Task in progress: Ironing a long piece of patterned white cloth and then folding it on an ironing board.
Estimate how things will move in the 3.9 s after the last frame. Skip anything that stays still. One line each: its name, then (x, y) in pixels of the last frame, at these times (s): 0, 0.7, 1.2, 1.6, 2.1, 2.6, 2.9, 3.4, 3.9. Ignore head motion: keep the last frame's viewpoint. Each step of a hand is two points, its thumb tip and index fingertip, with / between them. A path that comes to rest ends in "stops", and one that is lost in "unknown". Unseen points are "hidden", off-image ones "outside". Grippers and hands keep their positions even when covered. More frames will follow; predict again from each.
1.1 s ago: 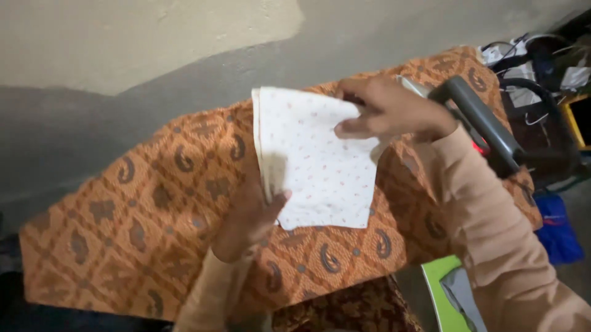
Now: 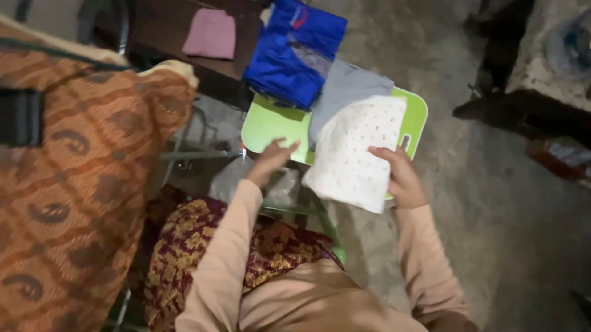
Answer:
folded white patterned cloth: (356, 152) (372, 116) (345, 123) (340, 120) (338, 118) (341, 116) (346, 120) (357, 116) (305, 130)
left hand: (300, 142)/(283, 139) (297, 161)/(300, 165) (305, 158)/(296, 158) (296, 154)/(287, 155) (299, 151)/(290, 156) (296, 153)/(289, 157) (295, 156)/(291, 157) (295, 150)/(288, 152) (269, 136)/(274, 145)
right hand: (370, 155)/(366, 134) (382, 114)/(380, 106) (349, 153)/(345, 152) (353, 135)/(365, 141) (354, 131)/(357, 136) (361, 129)/(359, 127) (365, 131)/(364, 130) (369, 122)/(368, 117) (325, 144)/(326, 140)

